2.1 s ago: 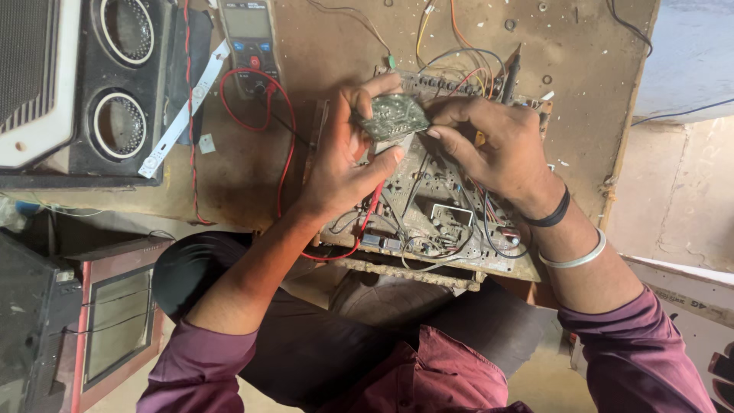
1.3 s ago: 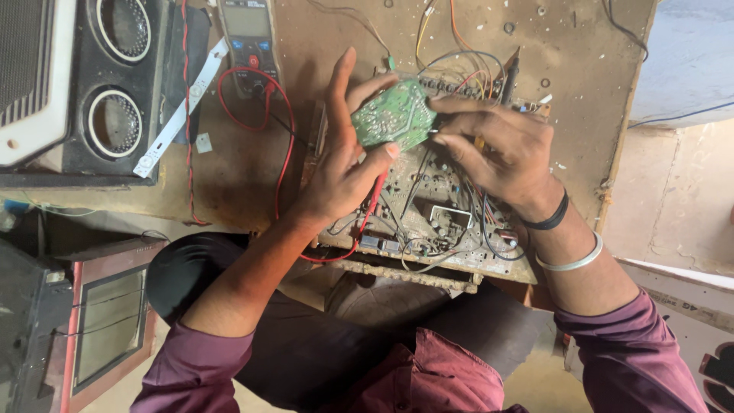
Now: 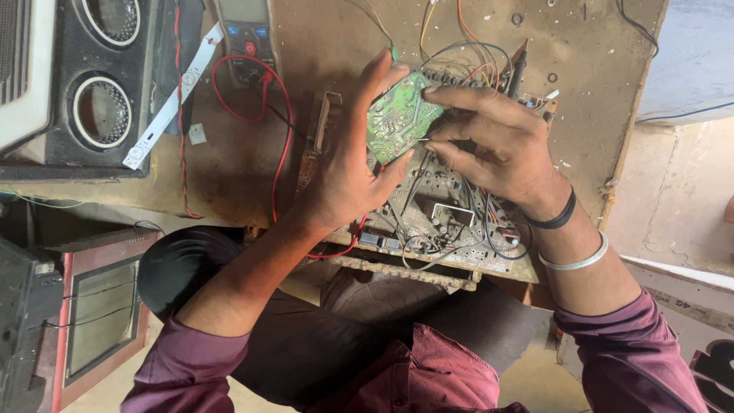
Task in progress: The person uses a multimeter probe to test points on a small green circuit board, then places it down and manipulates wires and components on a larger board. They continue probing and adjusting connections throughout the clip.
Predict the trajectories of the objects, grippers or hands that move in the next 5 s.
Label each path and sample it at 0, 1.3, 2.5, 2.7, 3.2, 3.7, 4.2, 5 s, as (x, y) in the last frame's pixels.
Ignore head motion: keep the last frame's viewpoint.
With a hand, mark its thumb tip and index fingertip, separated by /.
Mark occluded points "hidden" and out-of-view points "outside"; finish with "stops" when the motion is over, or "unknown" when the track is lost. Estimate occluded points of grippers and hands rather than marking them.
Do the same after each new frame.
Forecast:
small green circuit board: (403, 116) (405, 115) (404, 114) (403, 115) (404, 115) (399, 116) (385, 110) (387, 118)
thin metal pin: (423, 140) (422, 144) (417, 144) (418, 144) (418, 147) (418, 150) (437, 125) (437, 126)
left hand: (408, 152)/(378, 62) (412, 151)/(382, 67) (414, 149)/(386, 77) (412, 148)/(384, 75) (413, 150)/(383, 75) (406, 152)/(376, 73) (389, 149)/(350, 64) (387, 150)/(356, 68)
right hand: (430, 148)/(438, 135) (426, 159)/(440, 142) (419, 160)/(430, 142) (420, 159)/(431, 142) (423, 156)/(432, 145) (426, 160)/(438, 148) (433, 132)/(455, 127) (439, 132)/(458, 134)

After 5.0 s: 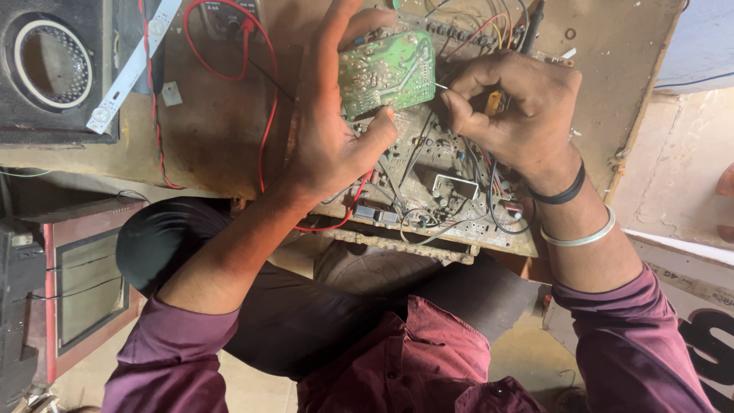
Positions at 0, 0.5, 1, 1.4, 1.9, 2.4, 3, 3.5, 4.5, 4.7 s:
small green circuit board: (387, 73) (390, 77) (389, 77) (388, 77) (389, 76) (387, 82) (383, 84) (380, 87) stops
thin metal pin: (442, 86) (439, 84) (438, 83) (434, 86) (436, 87) (429, 94) (421, 104) (416, 110) (416, 118) (418, 116)
left hand: (385, 113)/(351, 9) (387, 112)/(354, 12) (385, 113)/(350, 5) (387, 114)/(345, 3) (385, 113)/(346, 5) (382, 115)/(344, 12) (362, 114)/(358, 23) (359, 113)/(360, 31) (360, 114)/(368, 31) (359, 115)/(368, 32)
right hand: (444, 94)/(465, 95) (449, 83)/(465, 89) (449, 80)/(458, 82) (451, 86)/(453, 82) (445, 87)/(449, 79) (440, 93)/(442, 88) (438, 105)/(436, 102) (431, 108)/(429, 105) (424, 121)/(426, 113) (425, 117)/(429, 112)

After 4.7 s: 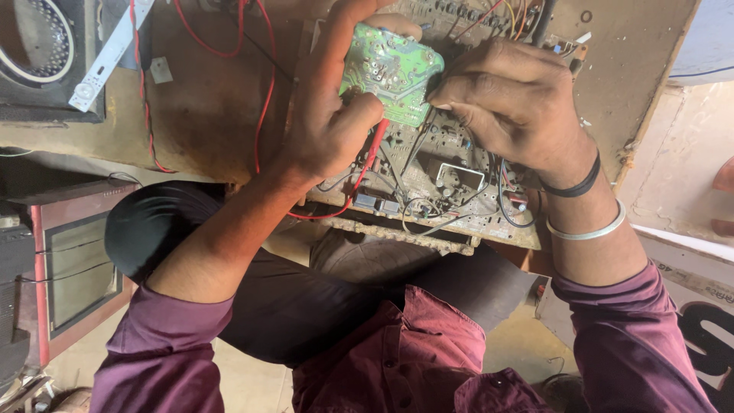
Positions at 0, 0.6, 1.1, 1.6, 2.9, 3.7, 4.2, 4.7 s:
thin metal pin: (427, 102) (428, 86) (433, 85) (433, 87) (437, 95) (435, 98) (438, 102) (440, 92)
left hand: (364, 98)/(378, 7) (370, 97)/(356, 2) (381, 98)/outside (374, 92)/outside (370, 95)/outside (376, 104)/(386, 1) (372, 100)/outside (382, 104)/outside
right hand: (435, 103)/(439, 97) (445, 90)/(447, 87) (448, 86)/(451, 79) (440, 94)/(454, 85) (447, 99)/(460, 96) (441, 101)/(455, 93) (442, 105)/(457, 99) (450, 96)/(467, 90)

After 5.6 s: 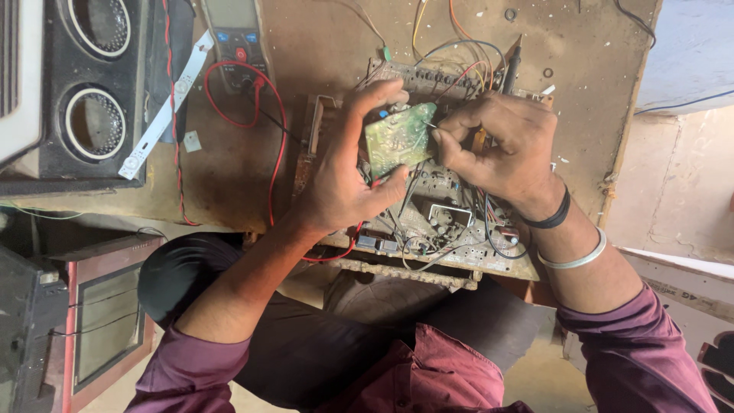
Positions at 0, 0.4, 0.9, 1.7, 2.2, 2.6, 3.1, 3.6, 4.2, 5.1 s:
small green circuit board: (399, 139) (406, 144) (408, 143) (399, 138) (378, 144) (387, 117) (391, 112) (374, 128) (378, 115) (382, 125)
thin metal pin: (431, 125) (437, 115) (440, 110) (453, 102) (419, 148) (414, 160) (418, 151) (422, 141) (419, 145) (426, 140)
left hand: (402, 171)/(390, 90) (416, 180)/(404, 89) (414, 178)/(402, 87) (393, 171)/(383, 71) (368, 152)/(368, 97) (380, 134)/(358, 66) (409, 166)/(370, 81) (366, 152)/(365, 94) (373, 135)/(338, 54) (410, 166)/(345, 61)
right hand: (437, 129)/(458, 131) (443, 120)/(464, 125) (444, 114)/(463, 121) (457, 106)/(476, 108) (430, 153)/(438, 148) (425, 165)/(429, 158) (423, 184)/(420, 169) (432, 146)/(441, 139) (434, 148)/(437, 139) (436, 140)/(445, 137)

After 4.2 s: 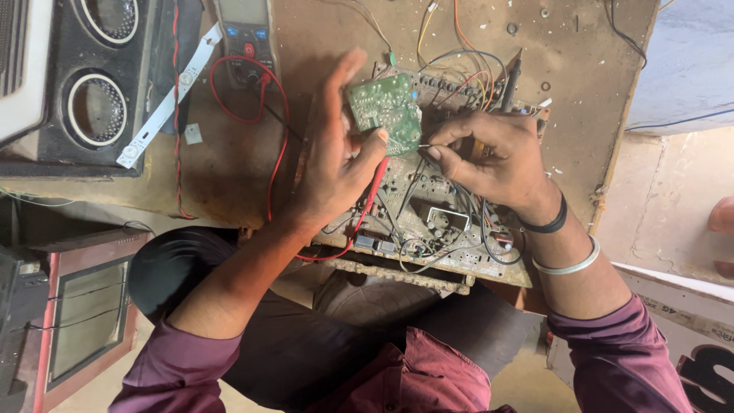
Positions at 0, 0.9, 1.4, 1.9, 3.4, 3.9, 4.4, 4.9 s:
small green circuit board: (385, 114) (390, 122) (396, 122) stops
thin metal pin: (423, 146) (431, 141) (418, 152) (419, 155) stops
left hand: (380, 133)/(351, 52) (415, 165)/(359, 57) (410, 172)/(375, 70) (406, 170)/(373, 75) (400, 172)/(377, 76) (400, 172)/(377, 76) stops
right hand: (438, 149)/(441, 141) (440, 141)/(449, 139) (430, 154)/(433, 152) (430, 159)/(437, 155) (429, 157)/(436, 156) (427, 161)/(433, 160) (429, 159)/(437, 159) (425, 167)/(439, 166)

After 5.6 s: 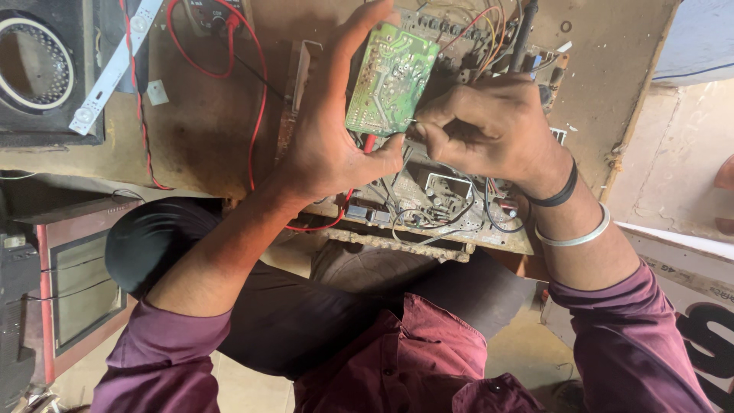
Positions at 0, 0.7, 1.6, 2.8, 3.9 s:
thin metal pin: (413, 120) (414, 115) (405, 111) (405, 114) (413, 98)
left hand: (396, 137)/(372, 21) (396, 137)/(369, 23) (391, 134)/(359, 12) (399, 133)/(352, 12) (399, 137)/(352, 15)
right hand: (425, 123)/(438, 125) (427, 115)/(437, 116) (415, 115)/(418, 110) (417, 114)/(419, 111) (426, 99)/(424, 94)

